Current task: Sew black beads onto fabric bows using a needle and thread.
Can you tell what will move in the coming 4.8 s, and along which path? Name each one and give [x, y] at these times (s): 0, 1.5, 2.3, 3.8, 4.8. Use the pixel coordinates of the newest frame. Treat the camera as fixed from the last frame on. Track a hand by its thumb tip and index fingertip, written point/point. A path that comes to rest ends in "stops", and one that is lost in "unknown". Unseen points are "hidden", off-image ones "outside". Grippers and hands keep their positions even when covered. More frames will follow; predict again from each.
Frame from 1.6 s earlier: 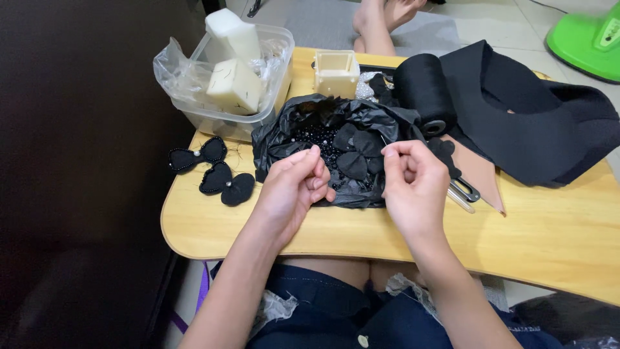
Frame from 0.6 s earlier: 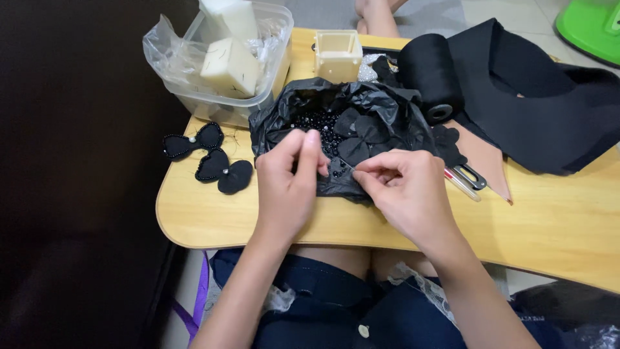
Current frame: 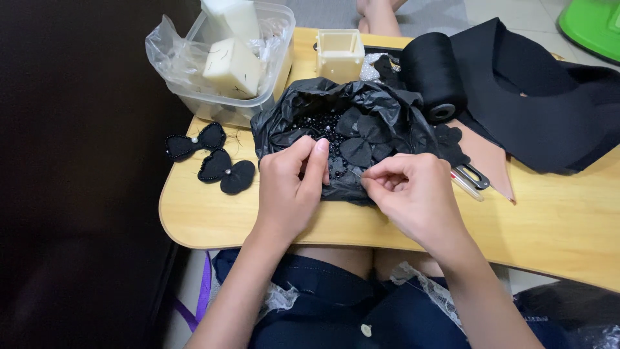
threaded sewing needle: [356, 174] [346, 173] [340, 168] [329, 169] [341, 150]
right hand: [369, 184]/[362, 181] [362, 182]/[356, 173] [358, 177]/[353, 168] [341, 174]/[330, 169] [351, 159]/[346, 158]

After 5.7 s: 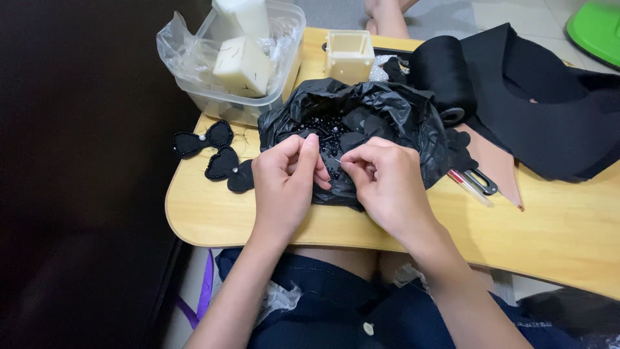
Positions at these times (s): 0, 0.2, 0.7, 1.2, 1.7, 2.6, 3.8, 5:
left hand: [313, 138]/[325, 172] [314, 138]/[326, 173] [313, 137]/[325, 171] [313, 137]/[325, 172] [312, 136]/[324, 171] [313, 139]/[325, 172] [308, 131]/[314, 153] [295, 140]/[271, 136]
right hand: [350, 165]/[340, 165] [350, 165]/[340, 165] [349, 165]/[339, 165] [343, 165]/[336, 166] [343, 164]/[336, 166] [338, 161]/[327, 162] [386, 142]/[380, 131] [400, 148]/[420, 137]

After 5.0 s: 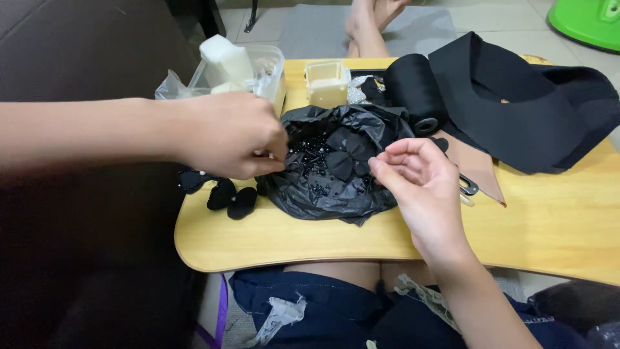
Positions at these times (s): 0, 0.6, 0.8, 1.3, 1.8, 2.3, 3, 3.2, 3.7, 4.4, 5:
black fabric bow with pearl center: [232, 199] [232, 199] [232, 199] [232, 199] [232, 199] [222, 204] [342, 164] [351, 171] [323, 165] [322, 185] [320, 184]
threaded sewing needle: hidden hidden hidden [450, 132] [451, 139] [447, 133] [441, 127] [435, 149] hidden hidden hidden
left hand: [275, 169]/[254, 168] [337, 159]/[328, 164] [348, 171]/[340, 183] [281, 171]/[259, 166] [269, 163]/[238, 157] [330, 158]/[342, 168] [317, 154]/[320, 166] [343, 139]/[344, 158] [339, 154]/[340, 167] [338, 179]/[340, 188] [338, 177]/[337, 187]
right hand: [372, 163]/[389, 150] [373, 161]/[370, 155] [355, 168]/[351, 168] [469, 124]/[467, 132] [463, 135]/[461, 137] [337, 155]/[340, 129] [453, 129]/[456, 135] [446, 135]/[448, 139] [404, 136]/[404, 132] [341, 158]/[339, 147] [361, 159]/[352, 172]

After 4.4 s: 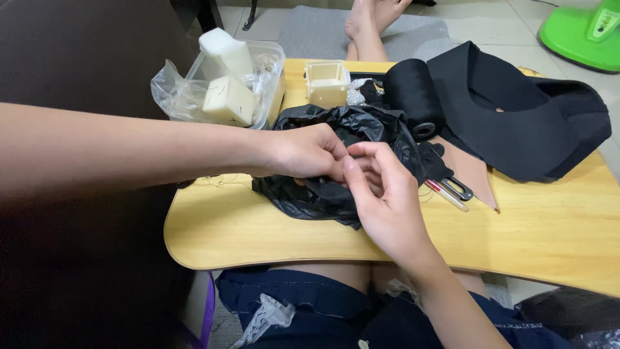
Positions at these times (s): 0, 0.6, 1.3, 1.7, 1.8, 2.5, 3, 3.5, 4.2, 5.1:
black fabric bow with pearl center: [325, 186] [322, 184] [328, 190] [327, 191] [327, 191] [329, 193] [333, 202] [339, 197] [353, 182] [345, 188]
left hand: [342, 180]/[343, 189] [342, 178]/[340, 189] [344, 183]/[346, 191] [350, 187]/[355, 196] [353, 184]/[359, 193] [351, 187]/[353, 191] [343, 190]/[346, 190] [340, 182]/[342, 179] [349, 168]/[350, 166] [338, 186]/[336, 185]
right hand: [347, 159]/[345, 148] [366, 161]/[357, 173] [357, 156]/[353, 156] [354, 153]/[348, 149] [359, 154]/[348, 154] [360, 172]/[355, 173] [359, 178]/[360, 181] [356, 181]/[356, 178] [360, 173]/[360, 167] [351, 178]/[347, 178]

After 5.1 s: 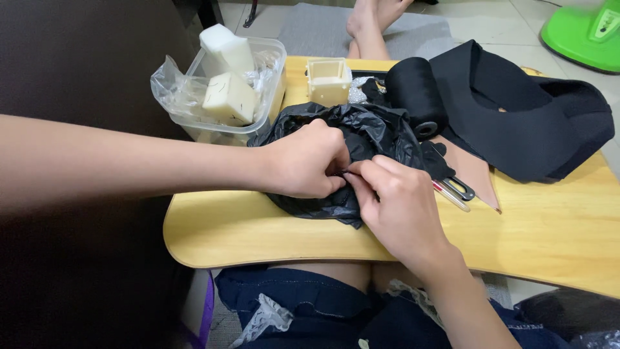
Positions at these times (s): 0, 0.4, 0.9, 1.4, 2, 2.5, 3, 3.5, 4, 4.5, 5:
black fabric bow with pearl center: [346, 184] [345, 178] [344, 175] [355, 178] [355, 178] [359, 175] [365, 169] [371, 173] [374, 172] stops
left hand: [339, 182]/[337, 182] [340, 176]/[337, 181] [343, 173]/[346, 178] [340, 166]/[349, 168] [342, 171]/[351, 173] [343, 168]/[353, 168] [347, 167]/[356, 163] [357, 170]/[364, 160] [358, 173]/[363, 163] [366, 166]/[368, 158] [364, 159]/[368, 156]
right hand: [352, 174]/[348, 174] [350, 175]/[349, 177] [351, 176]/[348, 175] [376, 166]/[370, 159] [366, 169]/[370, 171] [365, 165]/[379, 159] [368, 162]/[376, 161] [373, 161]/[385, 155] [375, 161]/[390, 155] [378, 160]/[395, 153] [378, 159]/[395, 153]

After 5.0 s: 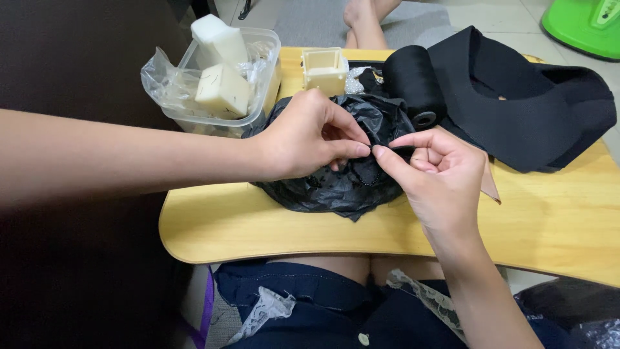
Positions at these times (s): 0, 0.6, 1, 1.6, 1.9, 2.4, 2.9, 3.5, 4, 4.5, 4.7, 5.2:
black fabric bow with pearl center: [374, 164] [375, 160] [350, 149] [337, 126] [214, 135] [191, 162] [204, 149] [202, 150] [279, 128] [302, 122] [304, 122] [307, 121]
threaded sewing needle: hidden hidden hidden hidden hidden hidden hidden [274, 138] [274, 130] [287, 128] [287, 127] [293, 128]
left hand: [360, 150]/[365, 147] [356, 147]/[360, 146] [331, 135]/[333, 136] [324, 110]/[324, 112] [187, 134]/[187, 122] [167, 170]/[164, 164] [178, 153]/[173, 140] [175, 159]/[172, 153] [253, 136]/[255, 129] [278, 134]/[280, 128] [277, 134]/[282, 128] [283, 134]/[286, 127]
right hand: [374, 149]/[392, 142] [381, 145]/[390, 137] [392, 141]/[387, 144] [407, 139]/[401, 149] [436, 109]/[430, 126] [505, 93]/[494, 102] [414, 109]/[412, 110] [289, 153]/[276, 153] [290, 151]/[275, 140] [301, 148]/[288, 140] [303, 148]/[288, 139] [307, 148]/[293, 141]

